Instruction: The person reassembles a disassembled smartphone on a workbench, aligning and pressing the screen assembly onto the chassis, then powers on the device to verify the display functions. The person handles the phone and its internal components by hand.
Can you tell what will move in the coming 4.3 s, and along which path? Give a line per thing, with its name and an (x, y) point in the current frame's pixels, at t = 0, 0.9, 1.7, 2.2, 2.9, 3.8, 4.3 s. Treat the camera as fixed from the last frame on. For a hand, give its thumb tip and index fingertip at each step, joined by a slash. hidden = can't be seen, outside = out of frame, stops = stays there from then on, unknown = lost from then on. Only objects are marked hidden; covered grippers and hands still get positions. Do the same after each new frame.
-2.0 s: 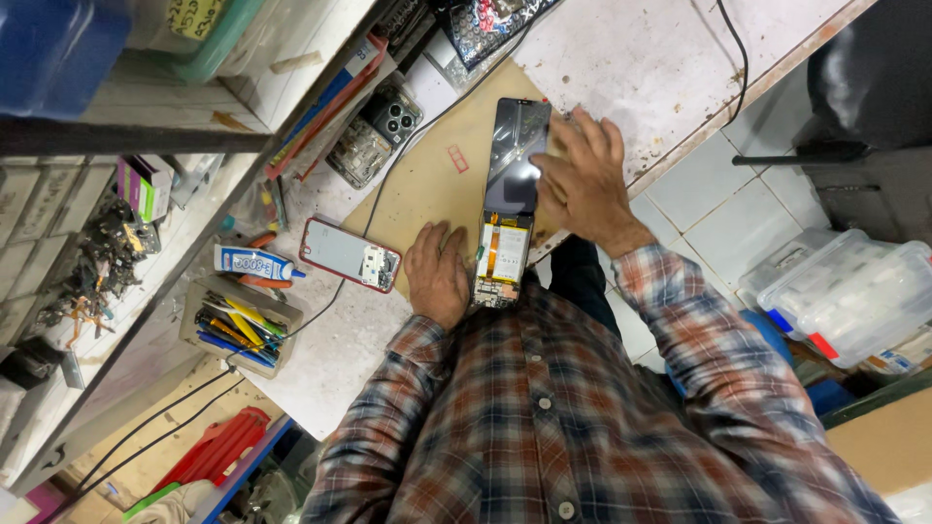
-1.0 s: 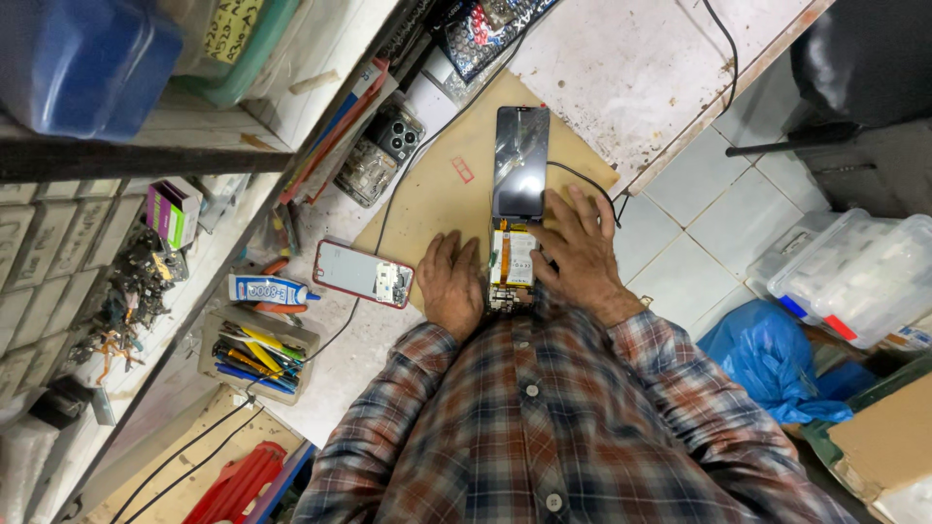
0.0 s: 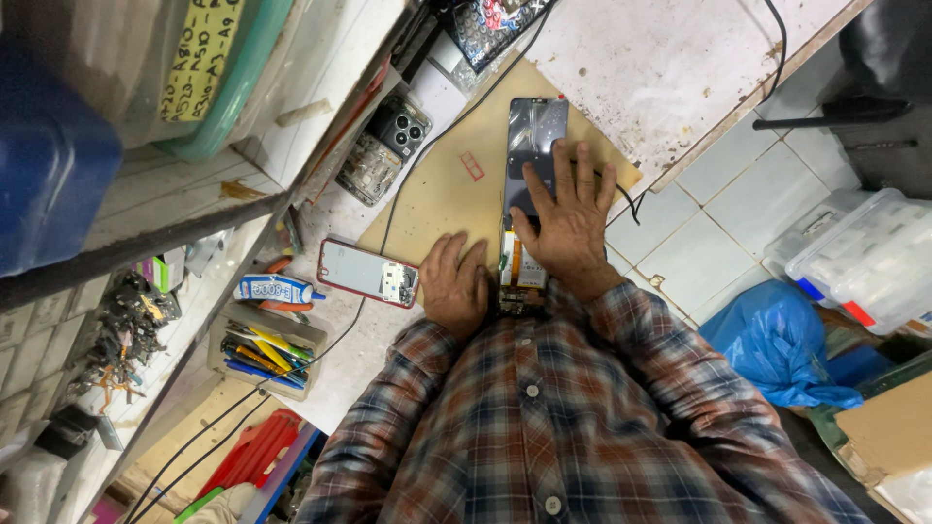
right hand: (515, 213)/(530, 168) (528, 215)/(553, 170) (521, 213)/(543, 166) (529, 229)/(542, 209) (533, 256)/(538, 224) (501, 213)/(517, 165) (523, 219)/(548, 170)

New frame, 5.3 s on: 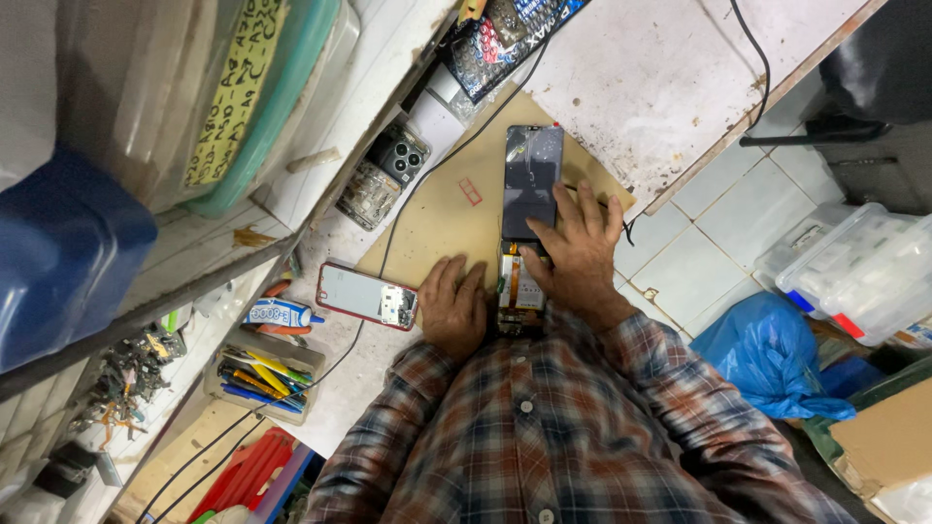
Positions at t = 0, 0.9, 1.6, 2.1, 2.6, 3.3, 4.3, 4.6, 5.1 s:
left hand: (478, 290)/(480, 264) (469, 256)/(466, 235) (482, 275)/(485, 253) stops
right hand: (524, 251)/(533, 220) (565, 235)/(577, 211) (533, 247)/(545, 219) (516, 244)/(532, 203) (526, 255)/(545, 218) (531, 267)/(553, 226) (509, 241)/(531, 199) (503, 240)/(530, 197) (530, 223)/(557, 183)

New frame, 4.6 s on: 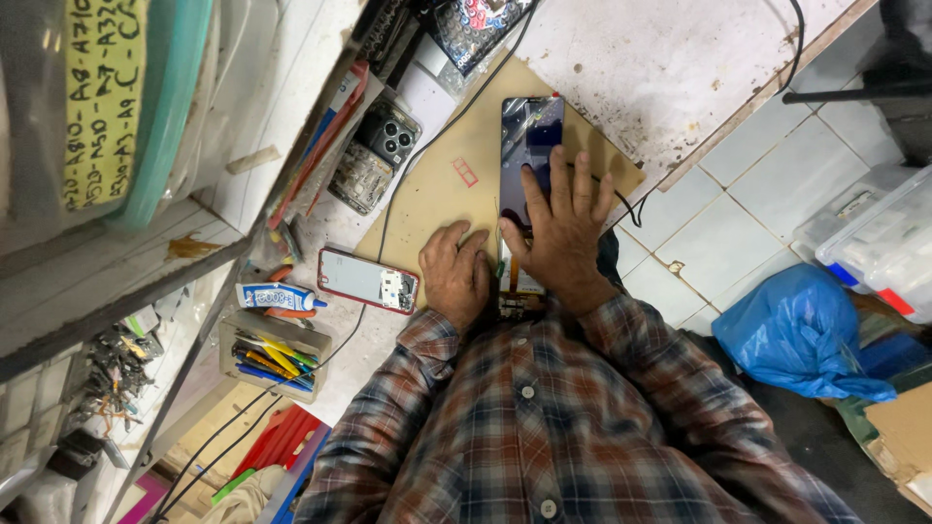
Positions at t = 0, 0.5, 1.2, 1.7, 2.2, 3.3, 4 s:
left hand: (479, 255)/(482, 231) (482, 255)/(484, 232) (486, 258)/(487, 232) (485, 257)/(486, 230) (489, 256)/(490, 230) (486, 253)/(488, 229) (484, 228)/(480, 206)
right hand: (504, 220)/(530, 172) (531, 200)/(557, 155) (549, 193)/(558, 141) (568, 220)/(572, 185) (541, 239)/(541, 206) (559, 234)/(560, 214) (571, 206)/(575, 182)

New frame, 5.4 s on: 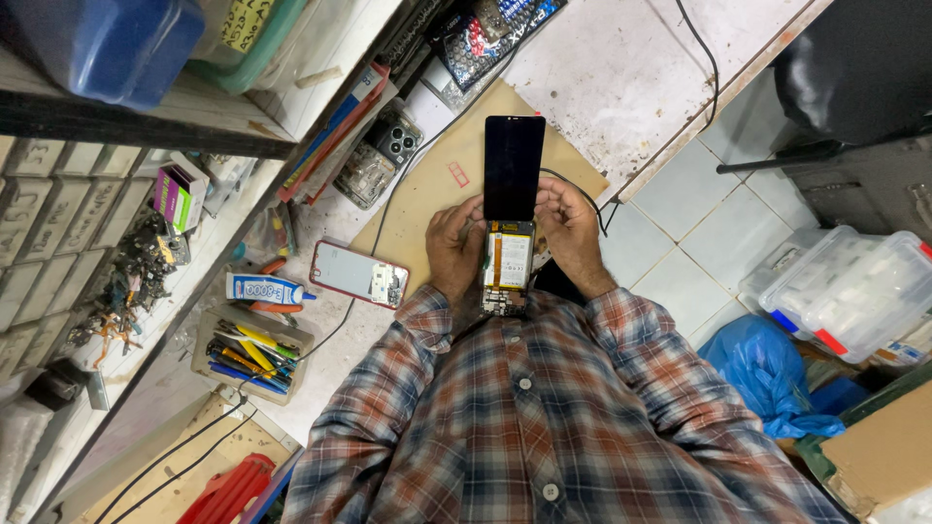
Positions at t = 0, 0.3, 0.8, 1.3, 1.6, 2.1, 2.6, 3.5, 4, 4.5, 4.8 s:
left hand: (482, 221)/(482, 195) (479, 221)/(481, 194) (475, 222)/(480, 197) (469, 243)/(473, 216) stops
right hand: (538, 209)/(534, 182) (538, 207)/(534, 179) (538, 208)/(537, 182) (508, 233)/(515, 195) (504, 240)/(513, 196) (504, 240)/(514, 199) (503, 242)/(513, 199) (510, 247)/(527, 204) (517, 247)/(530, 210) stops

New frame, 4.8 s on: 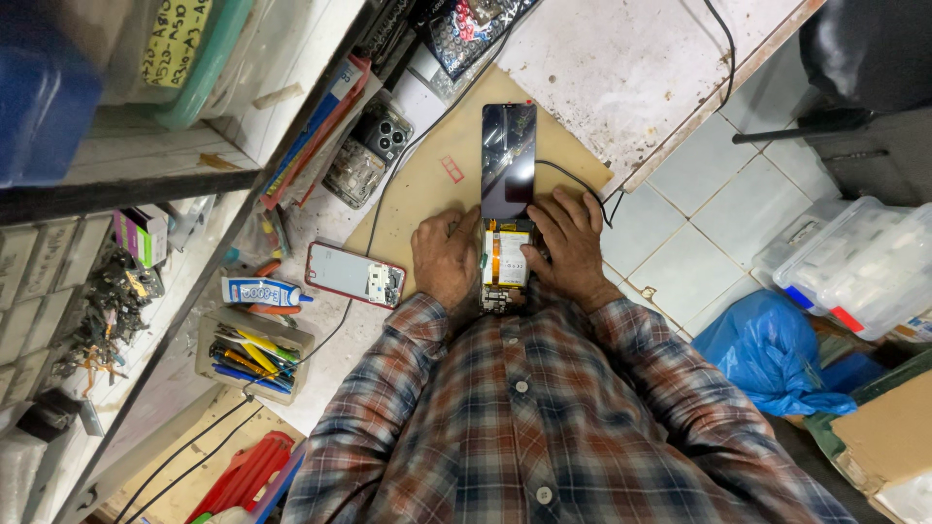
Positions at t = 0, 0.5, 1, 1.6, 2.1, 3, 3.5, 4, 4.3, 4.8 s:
right hand: (522, 245)/(533, 208) (520, 243)/(530, 206) (532, 200)/(535, 168) (537, 204)/(527, 180) (520, 164)/(525, 117) (537, 173)/(531, 149) (522, 170)/(512, 135) (528, 221)/(520, 187) (513, 147)/(520, 97) (528, 218)/(526, 203)

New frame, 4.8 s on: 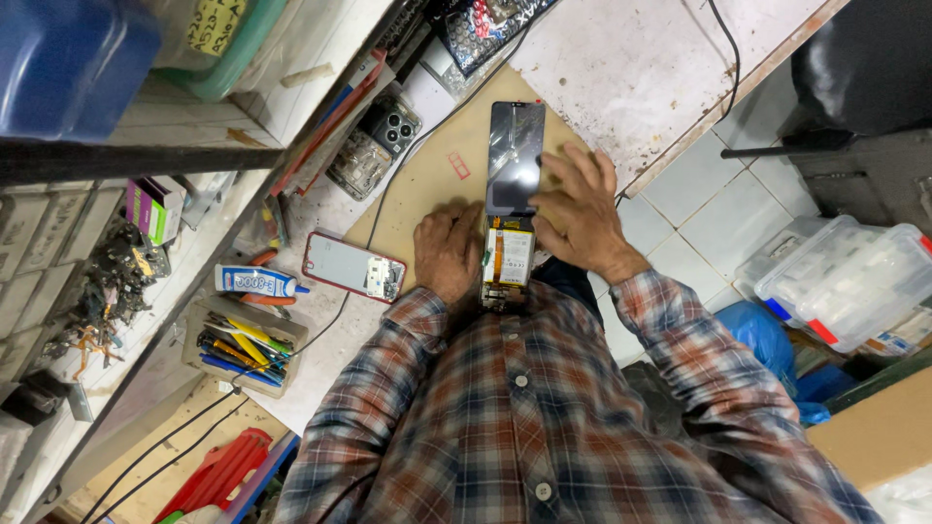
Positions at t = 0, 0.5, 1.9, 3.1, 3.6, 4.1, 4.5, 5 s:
right hand: (535, 223)/(534, 208) (532, 188)/(524, 149) (524, 220)/(529, 181) (505, 213)/(519, 173) (519, 214)/(540, 172) (492, 208)/(503, 168) (528, 216)/(553, 176) (507, 214)/(523, 172)

